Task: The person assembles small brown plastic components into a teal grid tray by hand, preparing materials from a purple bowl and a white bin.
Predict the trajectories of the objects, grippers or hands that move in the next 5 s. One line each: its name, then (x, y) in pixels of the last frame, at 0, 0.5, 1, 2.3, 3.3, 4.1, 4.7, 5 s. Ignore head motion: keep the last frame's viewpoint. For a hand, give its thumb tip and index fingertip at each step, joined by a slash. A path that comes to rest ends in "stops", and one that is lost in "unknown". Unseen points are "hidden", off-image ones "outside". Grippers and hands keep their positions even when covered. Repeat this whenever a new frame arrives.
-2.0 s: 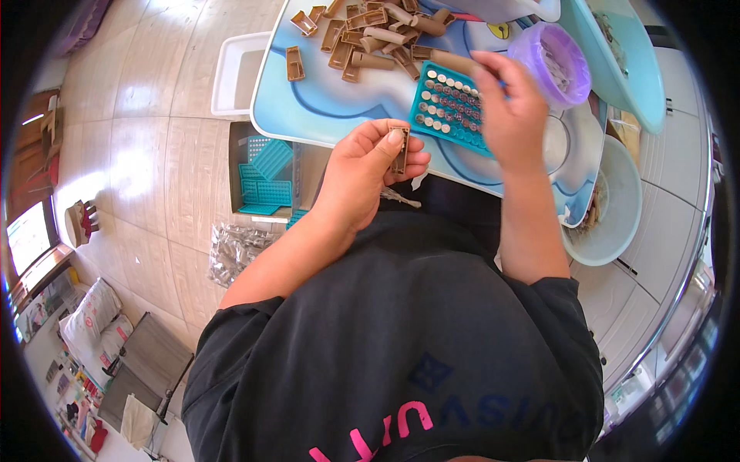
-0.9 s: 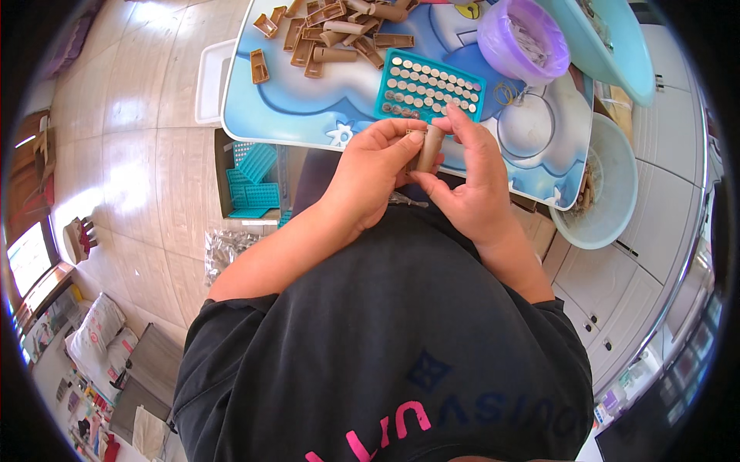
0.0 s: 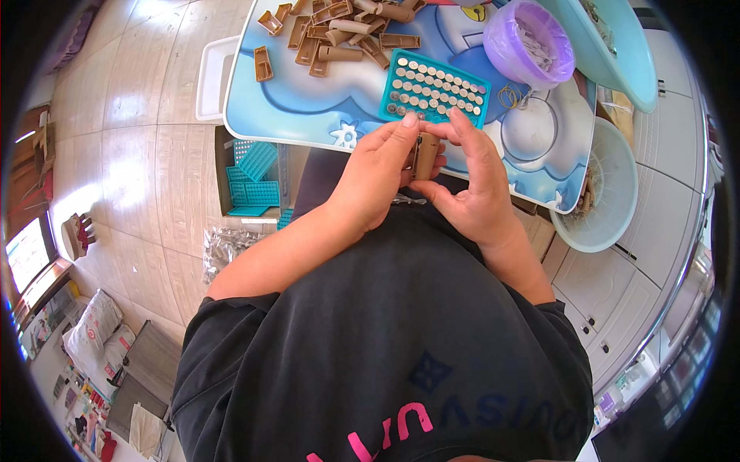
brown plastic battery housing: (415, 157) (428, 157) (452, 159) (428, 151) (434, 157) (438, 155) (441, 156) (439, 162)
brown rounded plastic cover: (425, 157) (434, 152) (453, 156) (431, 150) (435, 155) (439, 155) stops
bundled LED wire string: (408, 200) (418, 196) (427, 191) (415, 185) (418, 202) (429, 199) (426, 201) (420, 201)
small clear plastic pull tab: hidden hidden hidden (538, 34) (467, 139) (454, 143) (455, 144) (455, 149)
left hand: (409, 113)/(439, 132) (441, 159)/(435, 124) (437, 175)/(437, 151) (429, 127)/(444, 121) (427, 129)/(449, 135) (432, 126)/(457, 133) (438, 127)/(459, 134) (438, 133)/(455, 144)
right hand: (418, 187)/(453, 110) (422, 183)/(457, 108) (474, 163)/(469, 141) (546, 45)/(546, 42) (471, 142)/(475, 134) (456, 148)/(465, 138) (458, 145)/(469, 143) (464, 153)/(469, 139)

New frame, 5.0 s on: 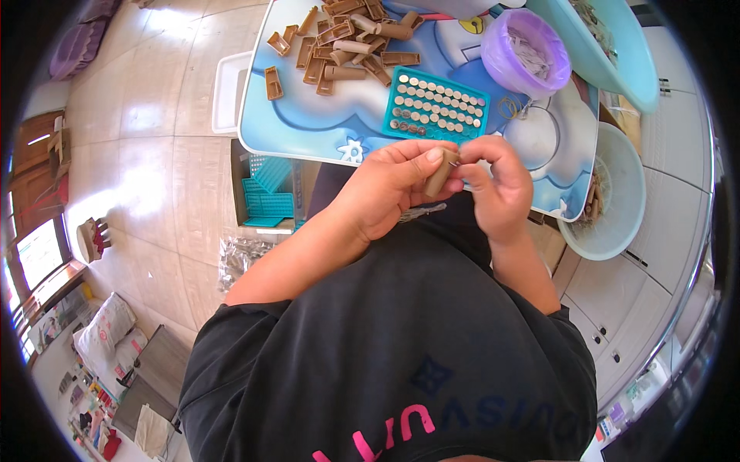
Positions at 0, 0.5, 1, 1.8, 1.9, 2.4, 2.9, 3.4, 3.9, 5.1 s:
brown plastic battery housing: (439, 173) (626, 207) hidden hidden hidden hidden hidden hidden hidden hidden
brown rounded plastic cover: (441, 172) (627, 205) hidden hidden hidden hidden hidden hidden hidden hidden
brown plastic battery housing: (273, 83) (275, 82) (325, 121) (434, 179) (434, 186) (421, 201) (405, 217) (405, 217) (414, 210) (426, 166)
bundled LED wire string: hidden hidden hidden (537, 166) (506, 185) (437, 217) (420, 257) (420, 256) (419, 244) (409, 230)
left hand: (438, 146)/(455, 156) (302, 85)/(279, 75) (306, 125)/(308, 117) (461, 138)/(477, 161) (468, 144)/(483, 168) (461, 177)/(468, 191) (438, 195)/(433, 227) (434, 203)/(422, 230) (437, 183)/(449, 212) (423, 137)/(438, 124)
right hand: (463, 164)/(468, 150) (644, 225)/(632, 202) (590, 164)/(594, 156) (553, 179)/(548, 173) (537, 194)/(530, 188) (463, 212)/(463, 202) (451, 185)/(448, 174) (450, 188)/(450, 180) (452, 190)/(459, 184) (436, 190)/(441, 185)

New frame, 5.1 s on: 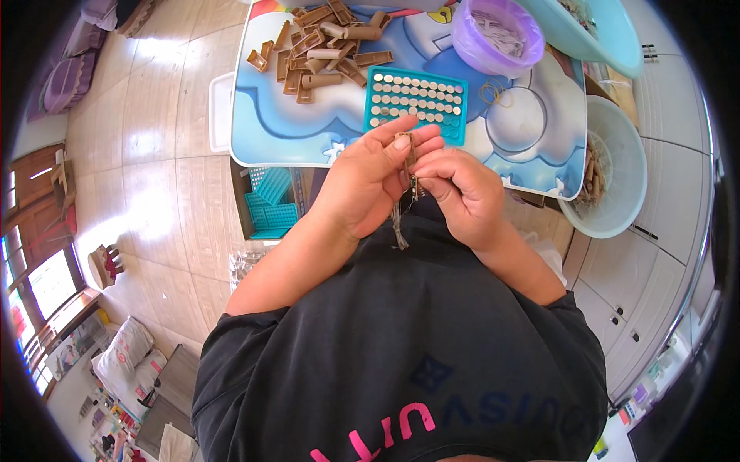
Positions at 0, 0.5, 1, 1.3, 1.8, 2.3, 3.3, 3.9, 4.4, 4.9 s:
brown plastic battery housing: (407, 159) (420, 169) (406, 158) (396, 144) (393, 148) (398, 160) (391, 155) (396, 152) stops
bundled LED wire string: (398, 224) (424, 222) (406, 207) (400, 183) (400, 184) (402, 198) (394, 191) stops
silver button battery: hidden hidden hidden hidden hidden hidden hidden (438, 122) (397, 141) (400, 141)
left hand: (401, 132)/(417, 118) (409, 148)/(430, 135) (403, 140)/(417, 133) (387, 132)/(389, 120) (381, 131)/(392, 120) (392, 145)/(401, 129) (379, 140)/(391, 132) (388, 135)/(397, 130) stops
right hand: (420, 182)/(424, 176) (431, 152)/(439, 148) (420, 168)/(441, 153) (403, 175)/(422, 152) (409, 181)/(408, 166) (411, 175)/(409, 161) (402, 146)/(408, 140) (444, 124)/(449, 119) (403, 146)/(410, 140) (440, 124)/(441, 113)

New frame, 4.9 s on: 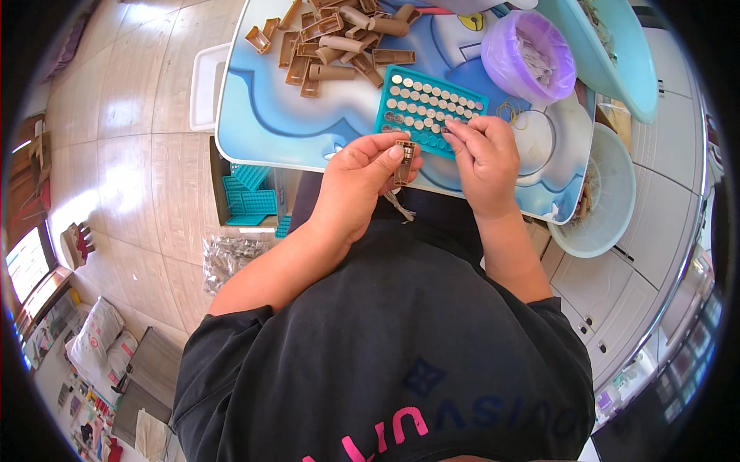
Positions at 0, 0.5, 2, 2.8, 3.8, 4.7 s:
brown plastic battery housing: (404, 163) (405, 163) (383, 158) (372, 152) (386, 171) (382, 178)
bundled LED wire string: (399, 206) (399, 207) (400, 210) (392, 197) (397, 229) (395, 225)
silver button battery: (445, 127) (412, 147) (388, 160) hidden hidden hidden
left hand: (397, 145)/(407, 137) (399, 145)/(407, 138) (377, 136)/(394, 130) (362, 132)/(373, 127) (379, 148)/(404, 142) (385, 168)/(403, 152)
right hand: (452, 136)/(456, 126) (418, 151)/(431, 146) (362, 80)/(382, 69) (388, 163)/(388, 146) (455, 145)/(460, 135) (468, 145)/(471, 139)

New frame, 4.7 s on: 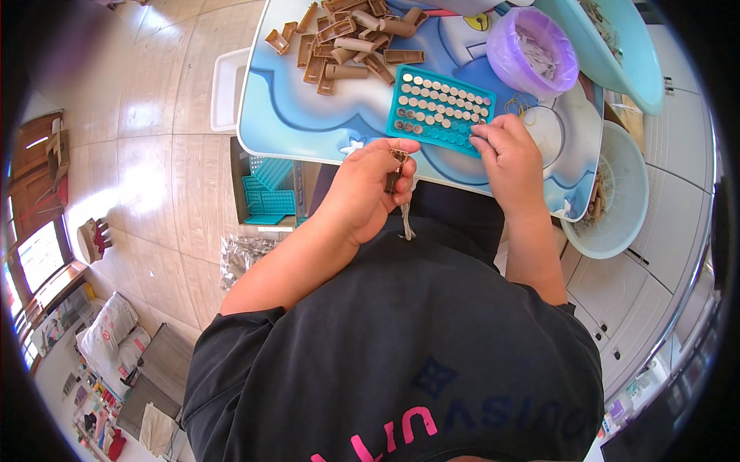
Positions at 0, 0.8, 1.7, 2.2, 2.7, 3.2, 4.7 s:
brown plastic battery housing: (394, 171) (401, 165) (334, 152) (346, 153) (388, 158) (438, 166) (451, 170)
brown rounded plastic cover: (347, 72) (347, 72) (341, 70) (348, 79) (524, 141) (517, 150) (455, 166)
bundled LED wire string: (407, 216) (400, 218) (362, 197) (367, 201) (408, 206) (438, 221) hidden
left hand: (397, 161)/(415, 147) (408, 161)/(421, 147) (327, 132)/(343, 120) (337, 133)/(356, 122) (382, 131)/(403, 123) (436, 139)/(454, 135) (461, 178)/(457, 128)
right hand: (477, 141)/(480, 134) (417, 166)/(421, 156) (362, 87)/(361, 76) (363, 92)/(365, 77) (512, 152)/(528, 129) (504, 168)/(531, 132) (460, 177)/(466, 143)

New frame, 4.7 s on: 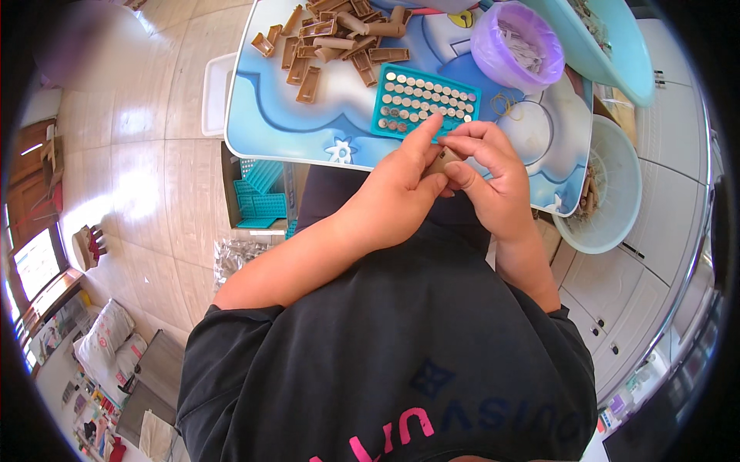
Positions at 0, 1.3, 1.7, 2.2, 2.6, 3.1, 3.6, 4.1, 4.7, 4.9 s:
brown plastic battery housing: (436, 166) (426, 166) (425, 164) (429, 164) (433, 167) (432, 166) (424, 152) (419, 151) hidden hidden
brown rounded plastic cover: (441, 163) (430, 163) (427, 162) (431, 164) (433, 167) (432, 165) (424, 151) (421, 150) hidden hidden
bundled LED wire string: hidden (419, 218) (429, 209) (439, 210) (445, 213) (440, 209) (441, 196) (424, 209) hidden hidden
small clear plastic pull tab: hidden hidden (533, 38) (474, 143) (446, 156) (445, 155) hidden hidden hidden hidden
left hand: (446, 174)/(441, 125) (429, 141)/(445, 141) (421, 136)/(441, 136) (418, 138)/(441, 138) (421, 142)/(443, 142) (420, 139)/(440, 137) (411, 128)/(433, 135) (401, 128)/(416, 129) (383, 84)/(382, 68) (367, 92)/(361, 83)
right hand: (446, 173)/(450, 140) (516, 40)/(509, 40) (535, 47)/(531, 38) (475, 151)/(480, 144) (457, 160)/(463, 155) (451, 159)/(460, 155) (453, 152)/(459, 142) (425, 186)/(443, 163) (613, 194)/(616, 189) (616, 189)/(621, 189)

